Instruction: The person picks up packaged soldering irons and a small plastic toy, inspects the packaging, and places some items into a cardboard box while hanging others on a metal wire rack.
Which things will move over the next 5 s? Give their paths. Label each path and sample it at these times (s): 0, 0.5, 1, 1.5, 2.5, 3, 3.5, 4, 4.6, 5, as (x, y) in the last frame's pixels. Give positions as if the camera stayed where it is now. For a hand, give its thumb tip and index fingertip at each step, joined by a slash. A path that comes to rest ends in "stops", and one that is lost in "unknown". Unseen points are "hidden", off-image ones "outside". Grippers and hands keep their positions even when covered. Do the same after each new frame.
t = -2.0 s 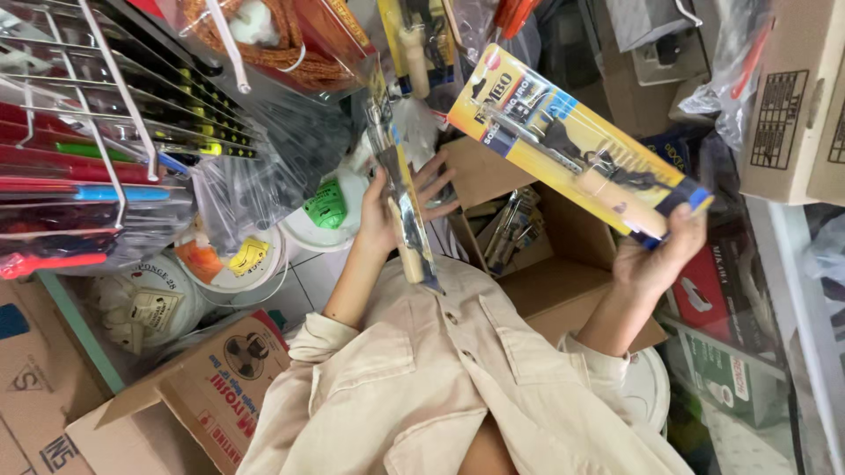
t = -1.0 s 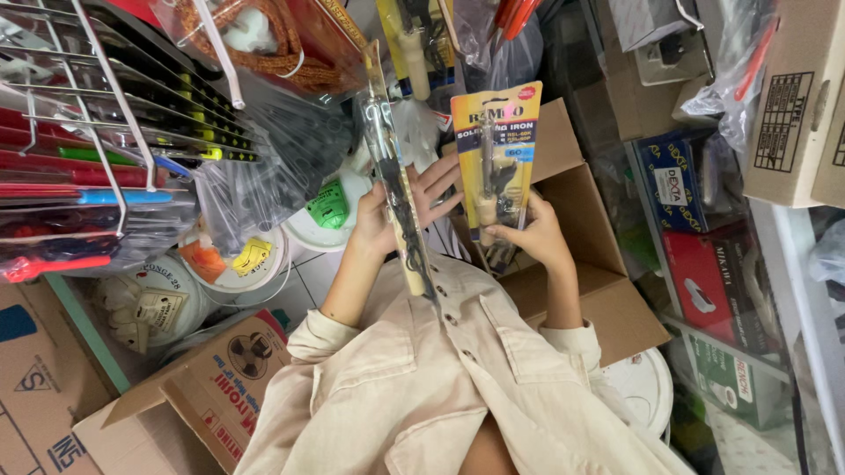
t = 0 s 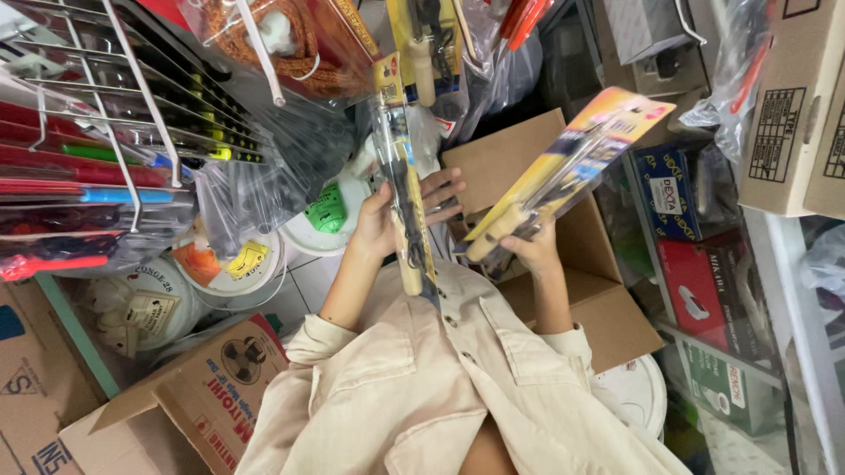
yellow Rambo soldering iron pack: (561, 172) (520, 159) (486, 146) (470, 96) (445, 9) (432, 13) (432, 35) stops
yellow Rambo soldering iron pack: (404, 182) (403, 181) (412, 182) (413, 183) (418, 194) (421, 192) (416, 180) (429, 165) (534, 170) (515, 168)
left hand: (381, 185)/(438, 172) (389, 194)/(427, 174) (402, 198)/(424, 182) (401, 199)/(423, 183) (405, 200)/(436, 178) (406, 198)/(436, 177) (408, 189)/(425, 179) (432, 215)/(426, 193) (457, 250)/(475, 215) (463, 255)/(437, 208)
right hand: (508, 239)/(522, 203) (501, 242)/(498, 200) (483, 229)/(474, 193) (480, 178)/(475, 152) (456, 68)/(493, 34) (446, 80)/(476, 56) (489, 114)/(501, 89) (486, 199)/(476, 157) (558, 120)/(549, 118) (588, 169)/(538, 118)

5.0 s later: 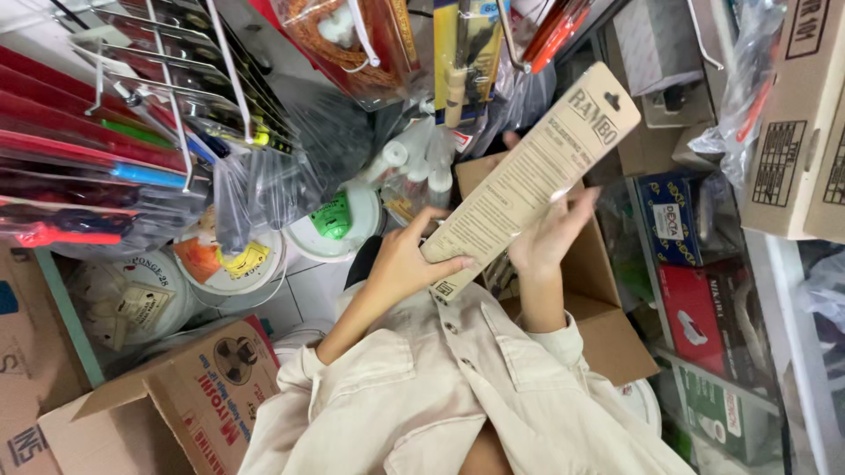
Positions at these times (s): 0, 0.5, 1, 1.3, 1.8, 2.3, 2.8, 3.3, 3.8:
yellow Rambo soldering iron pack: (528, 182) (555, 213) (532, 259) (544, 206) (497, 210) (462, 211) (527, 213) (539, 204) (547, 193)
left hand: (472, 263)/(449, 216) (450, 240)/(452, 201) (415, 242)/(416, 218) (424, 231)/(429, 213) (465, 253)/(460, 197) (472, 249)/(434, 178) (445, 220)/(396, 164) (481, 270)/(482, 253) (442, 222)/(452, 212)
right hand: (598, 187)/(553, 137) (532, 221)/(538, 176) (592, 280)/(568, 262) (565, 223)/(571, 163) (493, 200)/(461, 191) (516, 197)/(488, 194) (591, 242)/(557, 175) (606, 208)/(591, 175) (536, 210)/(553, 186)

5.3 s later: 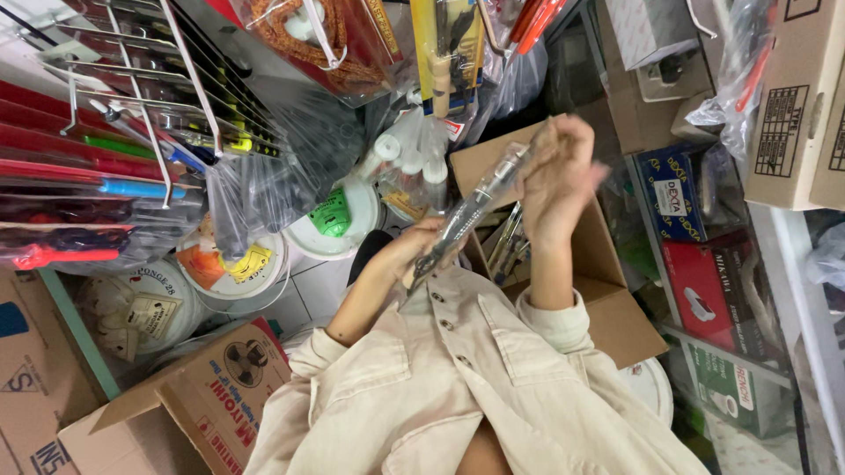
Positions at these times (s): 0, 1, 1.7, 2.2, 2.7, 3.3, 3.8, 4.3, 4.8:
yellow Rambo soldering iron pack: (478, 205) (470, 203) (486, 186) (516, 157) (491, 208) (550, 187) (501, 149) (487, 133) (476, 43)
left hand: (454, 232)/(464, 235) (446, 217)/(491, 243) (432, 219)/(477, 193) (478, 247)/(454, 168) (476, 245)/(478, 186) (480, 265)/(475, 206) (483, 242)/(478, 207) (478, 216)/(472, 184) (467, 122)/(451, 101)
right hand: (602, 164)/(554, 125) (529, 140)/(540, 142) (565, 130)/(556, 104) (561, 165)/(527, 135) (491, 185)/(473, 167) (588, 204)/(583, 166) (532, 156)/(520, 125) (517, 126)/(502, 104) (496, 40)/(487, 29)

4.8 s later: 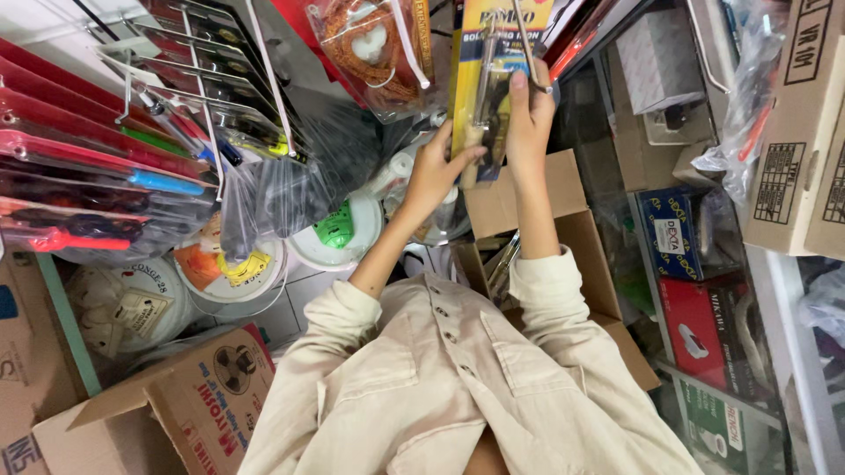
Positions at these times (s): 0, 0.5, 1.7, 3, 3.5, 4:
left hand: (482, 148)/(468, 128) (483, 142)/(469, 121) (459, 172)/(448, 149) (503, 307)/(504, 278) (512, 276)/(518, 259) (504, 290)/(506, 274)
right hand: (518, 76)/(509, 65) (519, 85)/(532, 57) (518, 94)/(497, 96) (472, 287)/(484, 285) (468, 283)/(479, 284) (484, 273)/(480, 276)

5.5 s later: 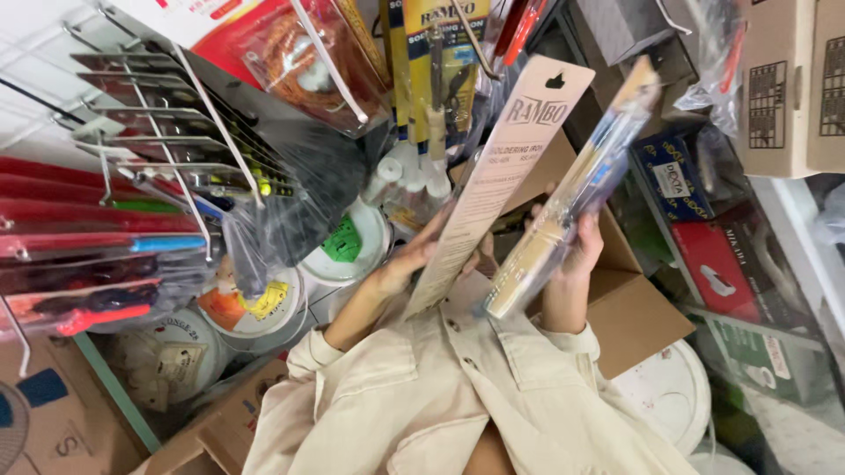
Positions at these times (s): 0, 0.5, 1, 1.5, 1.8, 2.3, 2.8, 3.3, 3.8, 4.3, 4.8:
yellow Rambo soldering iron pack: (574, 191) (584, 208) (577, 158) (523, 169) (547, 188) (541, 224) (569, 178) (566, 187) (536, 214) (583, 180) (526, 221)
yellow Rambo soldering iron pack: (495, 182) (475, 185) (478, 189) (428, 185) (441, 182) (449, 185) (454, 187) (470, 184) (463, 183) (454, 187) (439, 184)
left hand: (426, 252)/(475, 195) (438, 276)/(442, 189) (451, 281)/(428, 201) (429, 273)/(383, 207) (439, 269)/(395, 203) (444, 271)/(402, 205) (447, 269)/(410, 204) (458, 265)/(424, 198) (455, 265)/(419, 198) (449, 267)/(410, 201) (441, 269)/(398, 205)
right hand: (590, 216)/(575, 176) (544, 214)/(600, 167) (568, 198)/(575, 164) (551, 177)/(517, 139) (539, 173)/(511, 174) (525, 183)/(506, 169) (593, 178)/(561, 153) (587, 189)/(539, 156) (515, 213)/(557, 192) (543, 205)/(572, 165) (578, 177)/(521, 178)

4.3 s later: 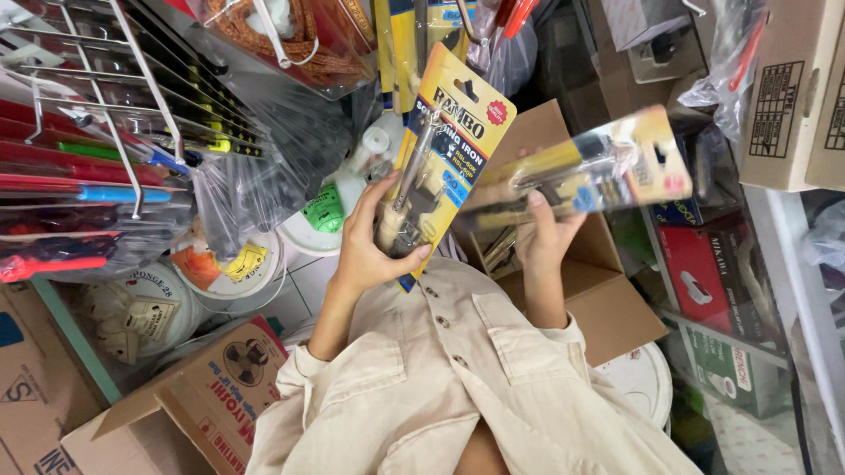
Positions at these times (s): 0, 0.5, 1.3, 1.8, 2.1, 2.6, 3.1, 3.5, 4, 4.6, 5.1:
yellow Rambo soldering iron pack: (574, 172) (513, 209) (559, 186) (546, 174) (533, 173) (549, 181) (523, 170) (554, 156) (498, 126) (483, 113) (455, 11)
yellow Rambo soldering iron pack: (440, 165) (424, 160) (430, 154) (438, 155) (442, 159) (443, 157) (443, 158) (427, 153) (407, 158) (417, 165) (424, 164)
left hand: (427, 248)/(392, 175) (418, 249)/(378, 178) (422, 240)/(382, 170) (427, 242)/(389, 170) (430, 242)/(393, 170) (431, 242)/(395, 170) (431, 243)/(395, 170) (422, 237)/(379, 169) (415, 237)/(365, 175) (419, 243)/(374, 181) (422, 243)/(379, 180)
right hand: (530, 193)/(566, 154) (571, 168)/(512, 163) (599, 185)/(575, 160) (598, 174)/(544, 151) (595, 165)/(530, 131) (560, 190)/(533, 167) (550, 148)/(516, 154) (533, 187)/(559, 153) (487, 169)/(509, 116) (472, 148)/(485, 104) (451, 80)/(469, 33)

